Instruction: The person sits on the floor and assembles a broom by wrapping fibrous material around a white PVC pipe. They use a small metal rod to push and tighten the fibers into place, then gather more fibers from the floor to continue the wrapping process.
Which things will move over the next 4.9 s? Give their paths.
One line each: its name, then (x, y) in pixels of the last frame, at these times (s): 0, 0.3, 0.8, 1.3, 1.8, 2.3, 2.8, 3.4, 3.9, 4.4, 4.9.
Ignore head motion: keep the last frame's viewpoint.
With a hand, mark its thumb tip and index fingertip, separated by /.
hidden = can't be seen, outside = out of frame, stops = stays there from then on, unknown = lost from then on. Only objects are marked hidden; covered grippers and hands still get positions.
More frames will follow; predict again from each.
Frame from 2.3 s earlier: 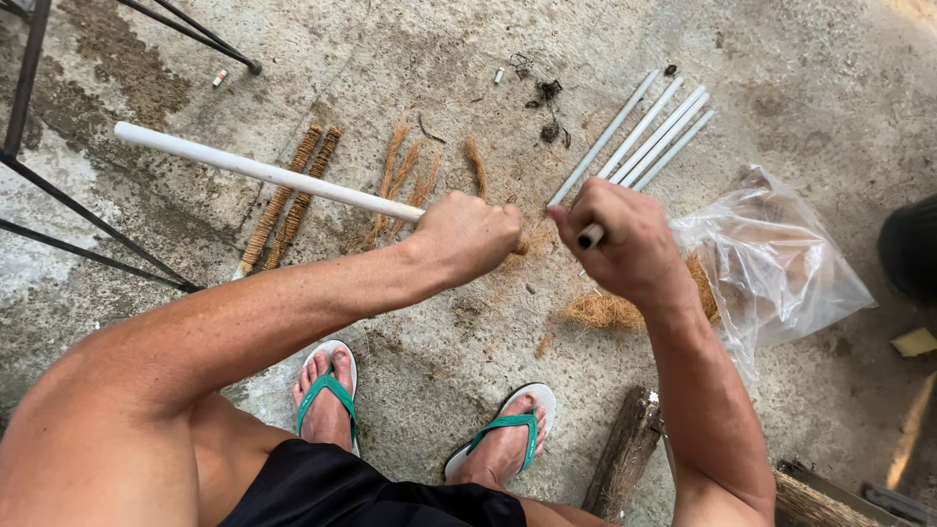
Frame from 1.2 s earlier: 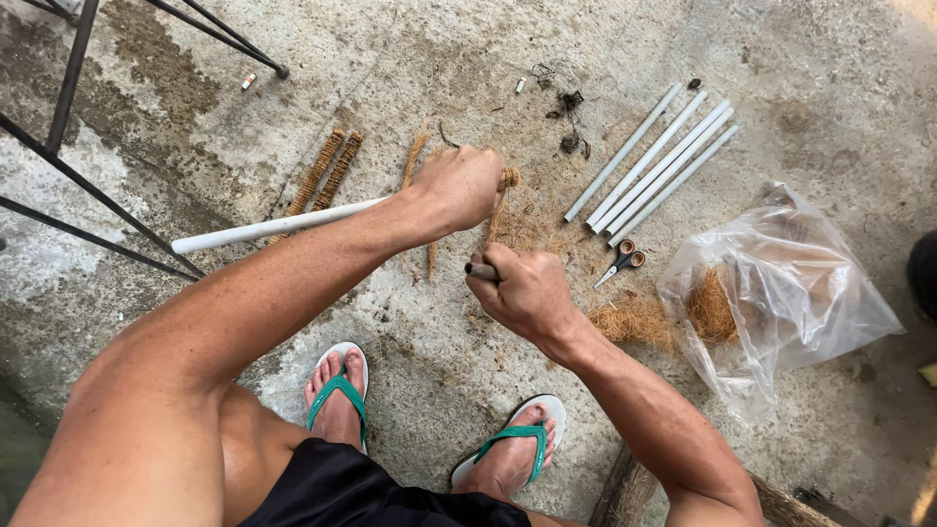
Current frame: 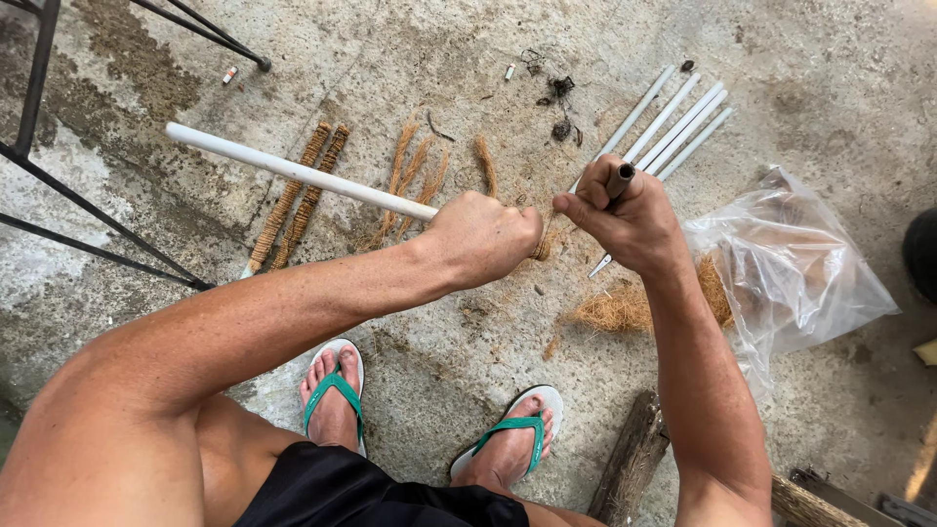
white PVC pipe with fiber-wrapped tip: (356, 190) (372, 200) (331, 193) (304, 188) (358, 197) (377, 200) (317, 186) (298, 173) (364, 181) (385, 202) (352, 208)
short dark metal rod: (619, 181) (584, 197) (475, 292) (507, 344) (697, 183) (603, 179) (467, 289) (474, 309) (641, 167) (581, 181) (514, 252)
left hand: (513, 222)/(506, 228) (521, 192)/(504, 211) (461, 142)/(462, 154) (484, 175)/(462, 181) (519, 221)/(509, 235) (542, 198)/(515, 211) (444, 129)/(442, 146) (483, 188)/(456, 178) (517, 203)/(507, 217) (529, 191)/(514, 201) (476, 169)/(476, 165)
right hand: (561, 203)/(605, 210) (551, 200)/(562, 225) (456, 288)/(483, 294) (492, 282)/(528, 292) (637, 141)/(672, 183) (558, 188)/(588, 215) (445, 279)/(480, 294) (496, 281)/(515, 285) (579, 177)/(636, 200) (546, 197)/(570, 213) (489, 238)/(505, 267)

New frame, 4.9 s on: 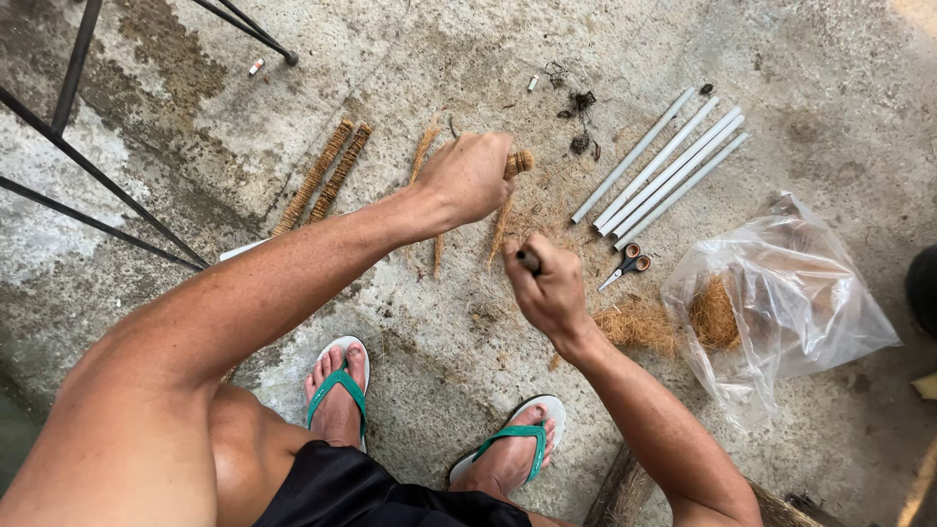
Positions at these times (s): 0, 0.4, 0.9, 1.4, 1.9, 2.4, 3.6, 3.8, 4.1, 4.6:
white PVC pipe with fiber-wrapped tip: (373, 208) (355, 205) (406, 199) (437, 235) (500, 226) (501, 267) (483, 279) (481, 282) (474, 289) (471, 291)
short dark metal rod: (531, 262) (488, 295) (619, 221) (618, 204) (634, 215) (684, 230) (650, 239) (648, 244) (642, 251) (654, 248)
left hand: (498, 177)/(498, 173) (485, 189)/(487, 188) (549, 240)/(534, 241) (561, 228)/(552, 228) (583, 220)/(568, 197) (584, 204)/(582, 251) (561, 274)/(570, 283) (561, 278)/(554, 282) (558, 290)/(552, 297) (563, 238)/(535, 289)
right hand: (508, 247)/(522, 276) (485, 288)/(519, 291) (578, 247)/(618, 254) (581, 220)/(587, 237) (566, 217)/(563, 192) (605, 239)/(588, 207) (579, 250)/(570, 218) (577, 252)/(570, 219) (572, 261)/(564, 229) (586, 260)/(579, 227)

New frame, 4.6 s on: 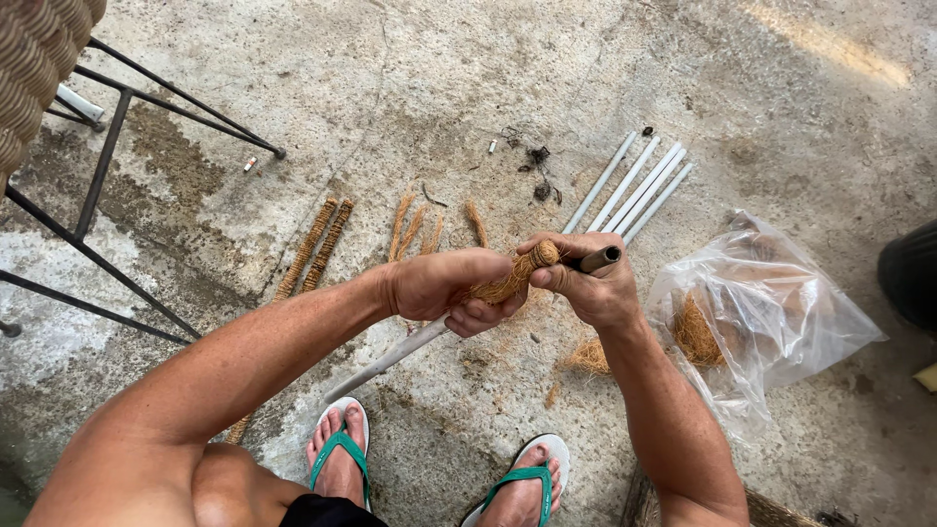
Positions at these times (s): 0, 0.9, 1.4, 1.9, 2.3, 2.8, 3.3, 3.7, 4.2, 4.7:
white PVC pipe with fiber-wrapped tip: (445, 322) (442, 327) (435, 319) (396, 263) (373, 261) (361, 252) (347, 287) (371, 292) (388, 293) (377, 282)
short dark metal rod: (596, 262) (594, 260) (593, 240) (586, 255) (541, 289) (503, 345) (534, 368) (610, 279) (591, 239) (554, 275)
left hand: (510, 260)/(499, 311) (512, 270)/(494, 305) (502, 243)/(485, 281) (453, 184)/(443, 215) (450, 184)/(434, 208) (456, 208)/(439, 219) (488, 265)/(460, 270) (499, 313)/(486, 306) (523, 325)/(503, 312) (496, 272)/(501, 239)
right hand: (542, 281)/(531, 255) (542, 276)/(529, 249) (561, 245)/(560, 265) (549, 256)/(559, 280) (515, 278)/(537, 310) (488, 315)/(515, 337) (523, 321)/(559, 332) (563, 255)/(605, 277) (548, 262)/(589, 272) (534, 284)/(553, 304)

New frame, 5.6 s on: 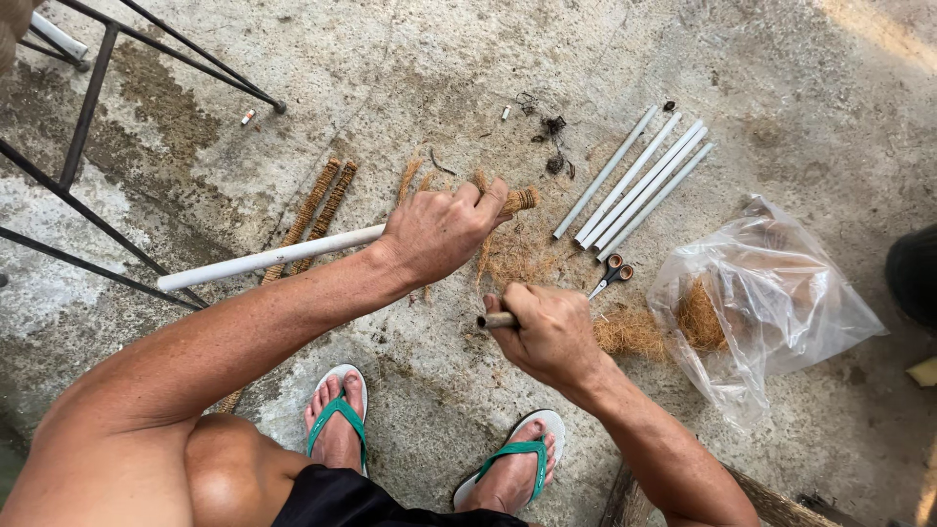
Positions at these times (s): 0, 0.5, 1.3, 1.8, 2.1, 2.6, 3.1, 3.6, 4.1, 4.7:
white PVC pipe with fiber-wrapped tip: (351, 239) (306, 233) (373, 262) (409, 275) (370, 258) (324, 251) (318, 227) (306, 224) (281, 253) (328, 253)
short dark metal rod: (502, 319) (503, 335) (689, 223) (588, 218) (556, 217) (589, 282) (535, 262) (441, 333) (519, 290) (563, 183)
left hand: (483, 208)/(498, 176) (444, 185)/(462, 162) (513, 313)/(533, 285) (536, 280)/(529, 259) (422, 133)/(452, 156) (373, 132)/(397, 163) (385, 132)/(398, 156) (402, 173)/(389, 180) (443, 241)/(426, 242) (463, 280)/(468, 261)
right hand: (481, 300)/(512, 322) (490, 311)/(535, 325) (619, 202)/(665, 233) (549, 225)/(572, 246) (519, 219)/(542, 244) (536, 235)/(544, 264) (500, 237)/(516, 279) (444, 299)/(473, 306) (488, 237)/(529, 258) (512, 203)/(557, 213)

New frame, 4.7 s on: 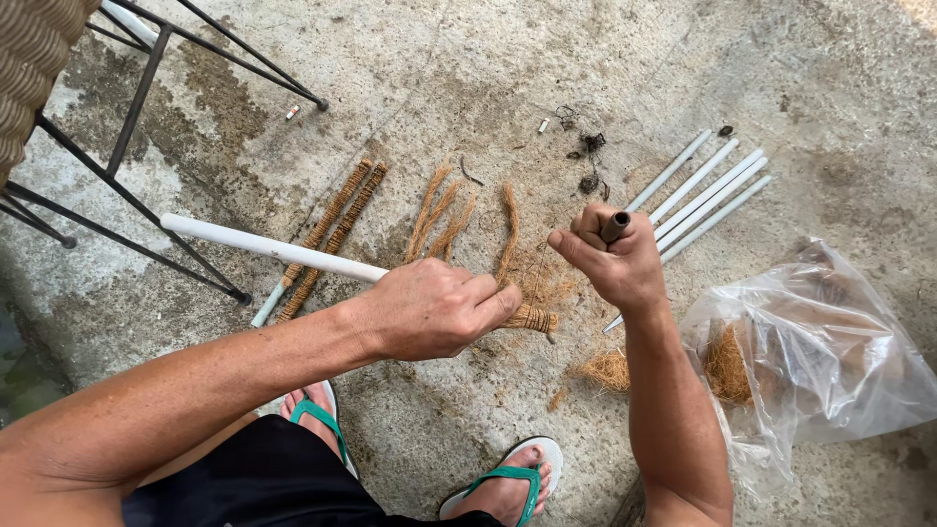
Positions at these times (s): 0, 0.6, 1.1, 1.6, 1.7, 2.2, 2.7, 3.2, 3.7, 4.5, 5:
white PVC pipe with fiber-wrapped tip: (359, 271) (460, 216) (493, 214) (460, 210) (463, 209) (507, 239) (512, 263) (500, 256) (480, 218) (462, 178) (438, 178)
short dark metal rod: (613, 228) (615, 312) (652, 174) (639, 157) (644, 161) (660, 217) (698, 244) (697, 233) (667, 238) (562, 212) (500, 258)
left hand: (491, 318)/(500, 298) (559, 194)/(559, 181) (578, 175)/(582, 148) (565, 163)/(564, 138) (569, 166)/(573, 139) (568, 178)/(592, 227) (587, 219)/(594, 251) (569, 207)/(589, 237) (542, 157)/(575, 169) (529, 132)/(542, 122) (548, 156)/(547, 135)
right hand: (555, 241)/(602, 259) (588, 249)/(588, 291) (584, 141)/(617, 119) (578, 137)/(587, 131) (587, 139)/(590, 135) (597, 194)/(603, 173) (628, 216)/(636, 192) (644, 196)/(639, 161) (638, 180)/(608, 230) (536, 194)/(536, 246) (482, 232)/(509, 273)

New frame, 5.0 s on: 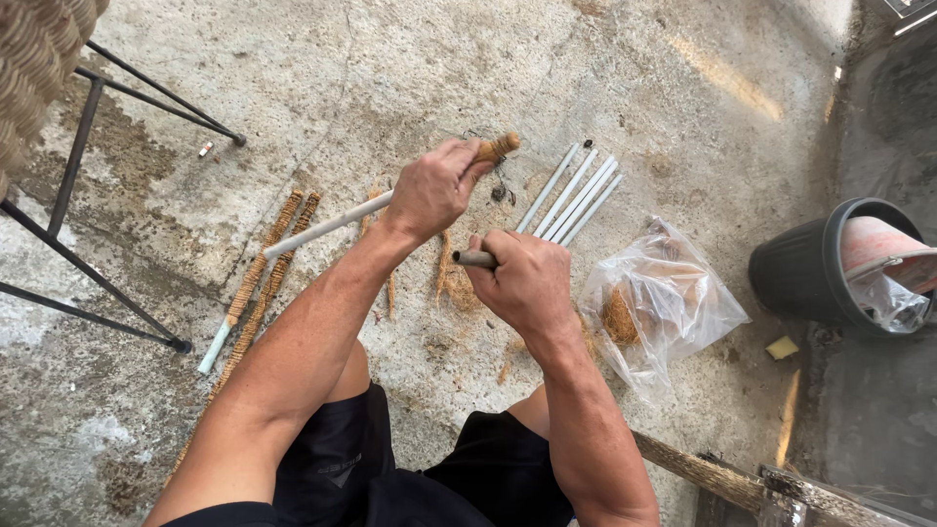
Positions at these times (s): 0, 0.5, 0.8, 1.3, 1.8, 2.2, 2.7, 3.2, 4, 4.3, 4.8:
white PVC pipe with fiber-wrapped tip: (389, 199) (377, 207) (421, 218) (460, 242) (432, 212) (414, 207) (405, 218) (392, 222) (435, 238) (461, 247) (438, 211)
short dark metal rod: (480, 259) (559, 298) (646, 277) (661, 233) (612, 218) (548, 240) (493, 271) (509, 287) (634, 233) (611, 218) (553, 228)
left hand: (489, 171)/(481, 153) (516, 231)/(504, 223) (541, 303)/(545, 279) (570, 310)/(576, 273) (509, 180)/(504, 170) (480, 162)/(475, 155) (482, 170)/(475, 167) (512, 210)/(501, 208) (547, 299)/(547, 280) (538, 251)/(530, 244) (497, 185)/(487, 180)
right hand: (463, 240)/(489, 271) (545, 253)/(565, 277) (607, 235)/(636, 263) (601, 223)/(635, 249) (571, 208)/(590, 241) (517, 228)/(535, 271) (476, 246)/(504, 279) (509, 266)/(534, 275) (574, 239)/(614, 255) (580, 216)/(588, 243) (522, 223)/(537, 259)

